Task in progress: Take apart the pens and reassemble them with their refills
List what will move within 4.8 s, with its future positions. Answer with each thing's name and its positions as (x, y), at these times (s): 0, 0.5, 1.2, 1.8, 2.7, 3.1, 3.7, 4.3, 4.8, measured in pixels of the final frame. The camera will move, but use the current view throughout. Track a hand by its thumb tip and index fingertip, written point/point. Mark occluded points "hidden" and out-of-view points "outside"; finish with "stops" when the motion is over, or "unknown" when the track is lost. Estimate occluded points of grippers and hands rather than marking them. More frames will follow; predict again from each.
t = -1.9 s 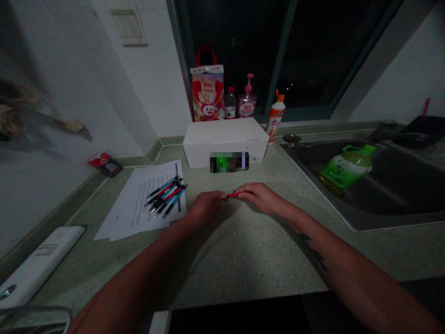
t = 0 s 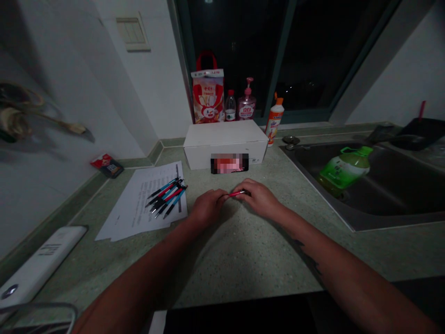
red pen barrel: (236, 194) (234, 196) (240, 191) (249, 191) (246, 187) (243, 192) (237, 194) stops
thin white pen refill: hidden hidden (229, 193) (226, 191) (230, 193) (229, 193) (231, 193) (234, 197) (238, 197)
right hand: (235, 196)/(232, 195) (234, 196)/(231, 199) (239, 193)/(235, 192) (252, 191)/(246, 192) (249, 191)/(245, 188) (245, 194)/(243, 192) (241, 190)/(238, 190) (245, 194)/(243, 197) (253, 194)/(251, 197)

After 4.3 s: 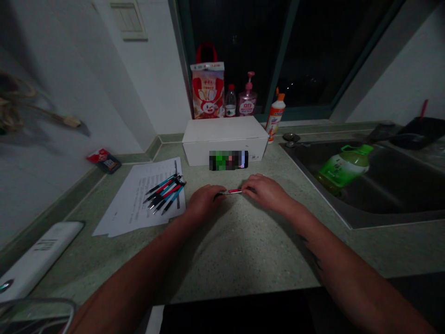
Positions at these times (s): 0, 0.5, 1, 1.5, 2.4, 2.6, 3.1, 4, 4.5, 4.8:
black pen grip section: (218, 195) (218, 195) (218, 195) (226, 196) (230, 190) stops
left hand: (223, 196)/(226, 192) (223, 195)/(225, 196) (223, 196)/(222, 188) (235, 200)/(234, 188) (224, 190)/(224, 190) (225, 190)/(225, 191) (227, 193)/(230, 193) (227, 194)/(228, 204) (227, 195)/(229, 199) (226, 195)/(230, 198)
right hand: (244, 191)/(242, 193) (252, 190)/(250, 194) (250, 195)/(248, 197) (233, 200)/(229, 201) (233, 190)/(233, 194) (233, 188)/(233, 198) (232, 188)/(235, 201) (232, 193)/(232, 195) (232, 190)/(234, 200) (232, 191)/(233, 200)

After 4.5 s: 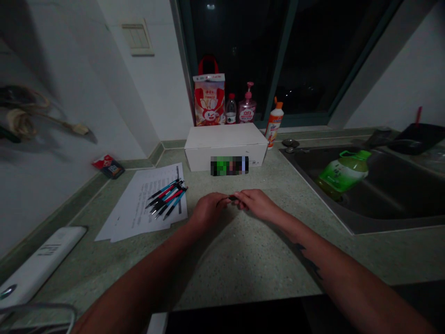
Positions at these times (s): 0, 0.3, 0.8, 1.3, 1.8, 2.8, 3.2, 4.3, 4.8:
black pen grip section: (233, 198) (233, 197) (236, 194) (236, 209) (235, 200) (234, 195) stops
left hand: (228, 200)/(231, 204) (227, 200)/(231, 202) (225, 195)/(229, 199) (218, 203)/(223, 200) (224, 198)/(226, 199) stops
right hand: (233, 195)/(235, 205) (233, 196)/(234, 205) (235, 198)/(234, 196) (236, 213)/(234, 207) (236, 203)/(235, 200) (236, 197)/(235, 196) stops

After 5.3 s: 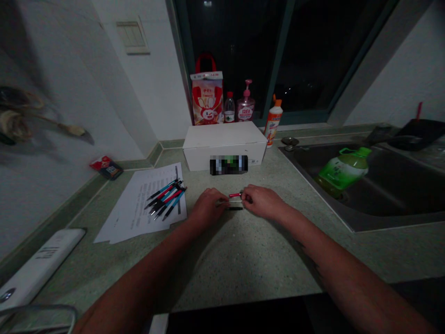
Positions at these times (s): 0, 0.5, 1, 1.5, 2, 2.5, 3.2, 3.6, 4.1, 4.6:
red pen barrel: (236, 195) (236, 195) (235, 195) (241, 194) (239, 196) (243, 185) (244, 184) (241, 187) (249, 178) (243, 188)
black pen grip section: (235, 209) (235, 209) (235, 209) (235, 209) (235, 209) (235, 209) (235, 209) (235, 209) (234, 202) (214, 184)
thin white pen refill: (235, 200) (235, 200) (235, 200) (235, 200) (235, 200) (238, 203) (229, 187) (232, 183) (240, 168) (231, 184)
left hand: (227, 204)/(228, 202) (222, 199)/(223, 203) (227, 202)/(229, 203) (233, 198)/(235, 197) (230, 195)/(232, 198) (229, 202)/(230, 199) (216, 188)/(217, 191) (224, 190)/(223, 179) (234, 205)/(237, 204) (216, 186)/(219, 182)
right hand: (245, 200)/(245, 202) (245, 197)/(246, 201) (238, 198)/(237, 198) (245, 195)/(245, 195) (243, 196)/(242, 197) (242, 190)/(239, 186) (246, 185)/(243, 185) (243, 189)/(232, 179) (250, 180)/(241, 170) (249, 191)/(234, 184)

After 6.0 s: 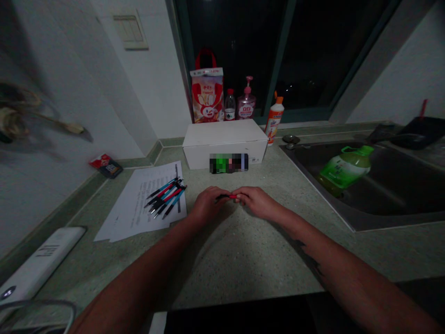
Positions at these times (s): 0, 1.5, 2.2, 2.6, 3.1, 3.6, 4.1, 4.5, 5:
red pen barrel: (236, 196) (237, 191) (237, 193) (237, 193) (240, 185) (243, 185) (244, 186) (242, 184) (263, 180)
black pen grip section: (222, 197) (226, 190) (227, 192) (227, 193) (229, 193) (236, 197) (235, 199) (235, 197) hidden
left hand: (228, 198)/(232, 196) (223, 191)/(222, 188) (224, 192)/(223, 193) (223, 194)/(223, 193) (228, 198)/(227, 193) (236, 204)/(234, 200) (236, 206)/(234, 201) (235, 202)/(233, 197) (226, 197)/(227, 192)
right hand: (238, 196)/(230, 198) (238, 191)/(237, 197) (238, 192)/(236, 197) (238, 193)/(236, 199) (243, 181)/(242, 176) (243, 179)/(241, 162) (243, 180)/(238, 166) (237, 185)/(235, 173) (259, 182)/(267, 177)

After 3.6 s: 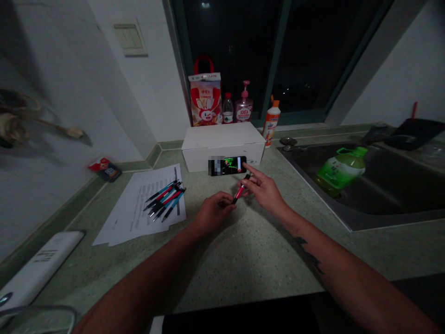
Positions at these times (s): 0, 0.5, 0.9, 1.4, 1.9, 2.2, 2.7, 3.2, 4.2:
red pen barrel: (241, 187) (242, 188) (240, 186) (261, 182) (263, 179) (262, 178) (260, 177) (258, 181) (258, 181)
blue pen with black grip: (171, 207) (171, 207) (171, 207) (171, 207) (177, 201) (180, 197) (185, 192) (211, 193) (227, 193)
left hand: (235, 206)/(233, 202) (235, 208)/(233, 203) (234, 205)/(232, 199) (225, 199)/(226, 194) (192, 191)/(186, 189) (182, 194)/(182, 195) (180, 195)/(181, 196) (210, 196)/(212, 192) (222, 197)/(223, 194)
right hand: (242, 181)/(239, 165) (241, 182)/(236, 169) (236, 187)/(233, 175) (258, 184)/(265, 179) (262, 181)/(265, 180) (262, 181)/(264, 179) (262, 178)/(267, 177) (263, 187)/(266, 186) (241, 191)/(238, 194)

